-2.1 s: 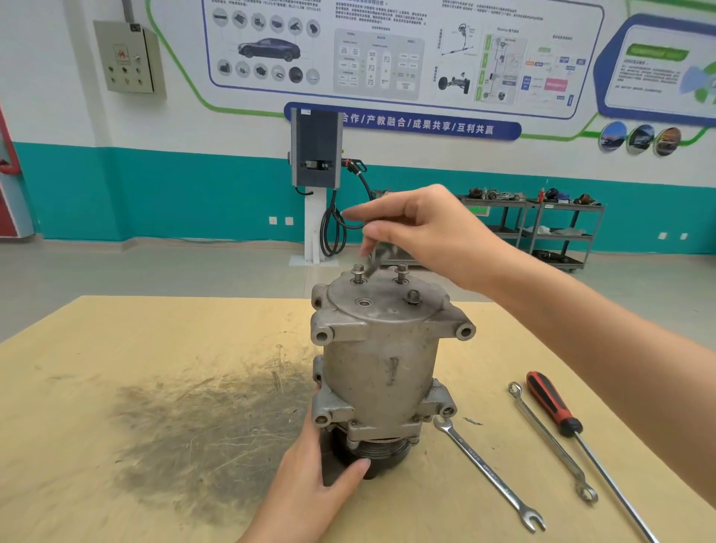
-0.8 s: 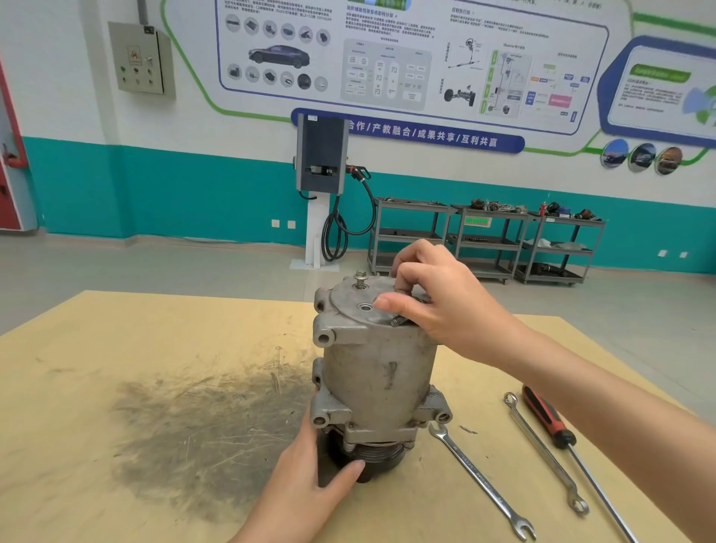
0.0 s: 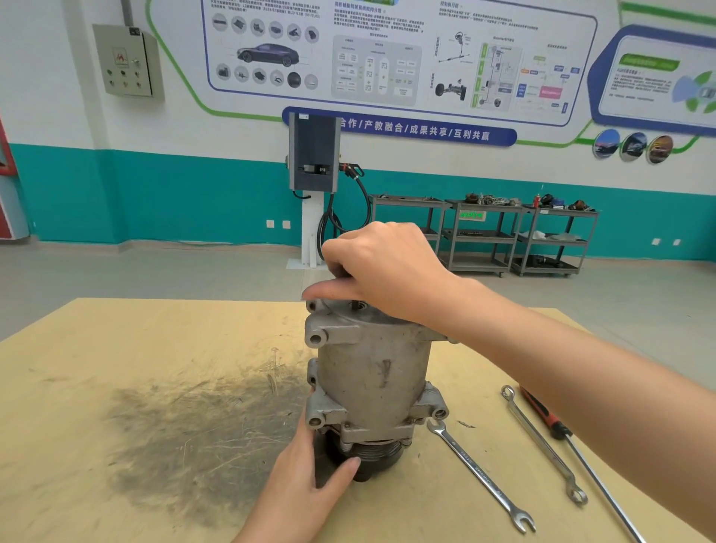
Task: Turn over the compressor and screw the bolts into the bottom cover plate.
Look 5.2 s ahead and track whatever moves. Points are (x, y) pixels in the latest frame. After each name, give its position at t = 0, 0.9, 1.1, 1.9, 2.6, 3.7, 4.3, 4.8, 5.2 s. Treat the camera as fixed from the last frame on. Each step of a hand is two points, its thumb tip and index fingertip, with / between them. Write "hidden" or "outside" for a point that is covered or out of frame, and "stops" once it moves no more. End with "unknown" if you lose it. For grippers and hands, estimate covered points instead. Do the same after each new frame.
right hand: (298, 294)/(345, 269) (407, 290)/(389, 287) (406, 292)/(390, 294) (387, 268)/(379, 268) (382, 275)/(392, 272) (377, 277)/(397, 276) (386, 274)/(373, 276) (388, 272)/(385, 279) (390, 275)/(385, 278)

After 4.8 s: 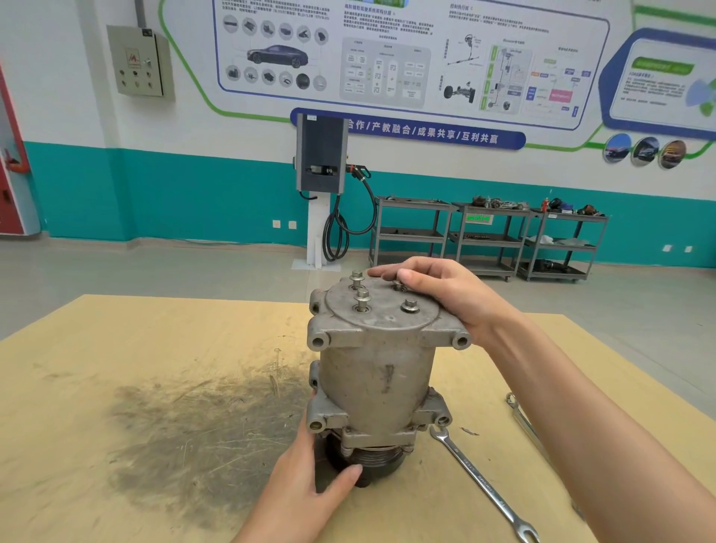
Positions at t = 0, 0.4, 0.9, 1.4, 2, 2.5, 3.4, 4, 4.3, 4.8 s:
right hand: (393, 275)/(389, 282) (395, 278)/(389, 281) (394, 274)/(385, 271) (396, 279)/(377, 273) (385, 283)/(399, 282) (396, 278)/(376, 273) (391, 281)/(378, 277) (397, 275)/(380, 276) (391, 278)/(384, 276) (379, 279)/(393, 283)

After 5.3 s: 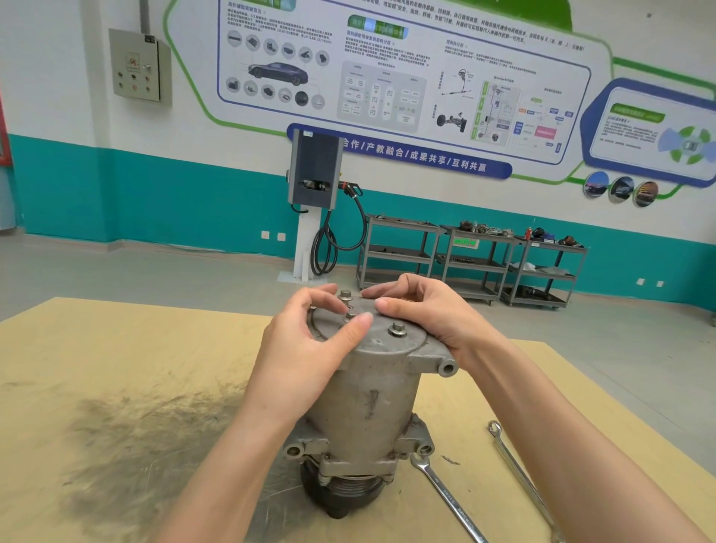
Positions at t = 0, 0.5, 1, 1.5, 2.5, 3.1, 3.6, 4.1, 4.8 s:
left hand: (369, 312)/(349, 307) (363, 310)/(349, 313) (367, 311)/(355, 312) (376, 318)/(351, 315) (371, 303)/(358, 309) (372, 313)/(356, 316) (355, 310)/(370, 314) (353, 305)/(362, 309) (348, 304)/(371, 310)
right hand: (373, 307)/(384, 303) (379, 305)/(375, 301) (374, 306)/(390, 304) (374, 300)/(369, 298) (373, 306)/(392, 305) (382, 305)/(372, 300) (381, 305)/(377, 304) (375, 304)/(384, 307) (383, 303)/(371, 300)

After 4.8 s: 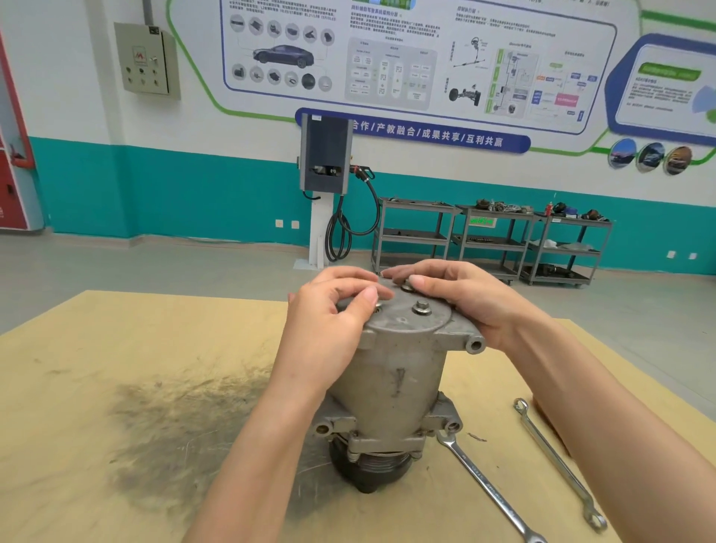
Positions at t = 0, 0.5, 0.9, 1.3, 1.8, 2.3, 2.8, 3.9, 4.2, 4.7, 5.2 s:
left hand: (370, 283)/(394, 288) (380, 290)/(384, 294) (392, 291)/(384, 291) (385, 293)/(377, 294) (386, 290)/(377, 295) (383, 291)/(375, 296) (384, 290)/(377, 297) (383, 289)/(376, 296) (383, 288)/(376, 294) (383, 287)/(385, 290) (394, 288)/(379, 291)
right hand: (404, 282)/(392, 280) (406, 287)/(395, 285) (382, 261)/(372, 252) (364, 267)/(353, 273) (363, 276)/(348, 273) (349, 276)/(366, 279) (356, 272)/(350, 273) (355, 275)/(356, 280) (360, 272)/(352, 275) (351, 277)/(356, 283) (347, 278)/(365, 280)

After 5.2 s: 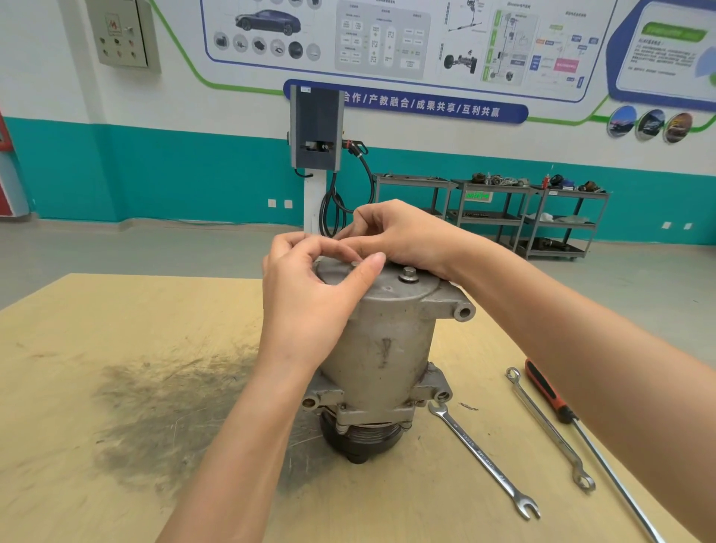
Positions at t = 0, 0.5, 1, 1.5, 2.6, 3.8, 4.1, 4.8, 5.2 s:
left hand: (379, 256)/(363, 259) (364, 251)/(369, 251) (361, 247)/(367, 252) (361, 253)/(377, 255) (356, 253)/(367, 255) (368, 255)/(366, 260) (372, 243)/(378, 252) (373, 246)/(374, 259) (362, 256)/(381, 262)
right hand: (332, 248)/(351, 250) (336, 240)/(347, 247) (341, 239)/(333, 242) (344, 242)/(338, 246) (337, 247)/(350, 251) (345, 245)/(333, 249) (336, 244)/(340, 249) (343, 248)/(341, 252) (345, 245)/(337, 246)

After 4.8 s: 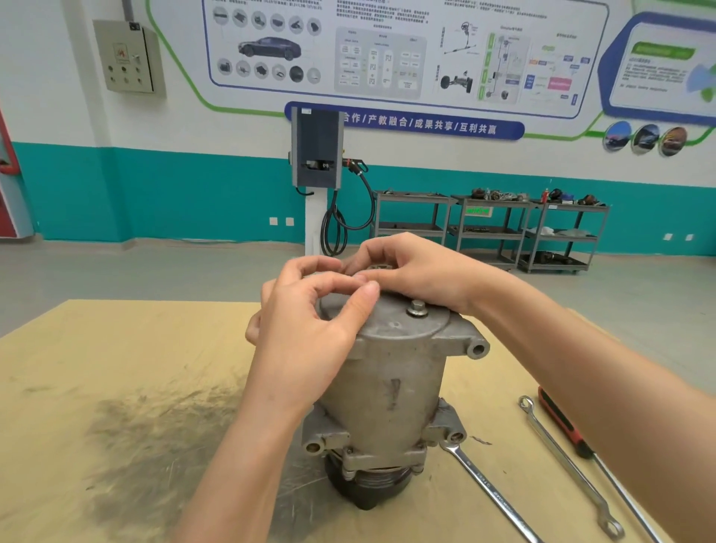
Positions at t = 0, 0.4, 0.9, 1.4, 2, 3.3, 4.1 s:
left hand: (380, 280)/(381, 294) (367, 290)/(388, 296) (372, 288)/(381, 292) (378, 287)/(374, 286) (383, 289)/(376, 286) (403, 288)/(384, 296) (377, 289)/(375, 298)
right hand: (347, 278)/(345, 283) (349, 275)/(341, 277) (351, 278)/(345, 277) (350, 279)/(344, 281) (342, 283)/(351, 278) (343, 285)/(359, 286) (346, 284)/(354, 286)

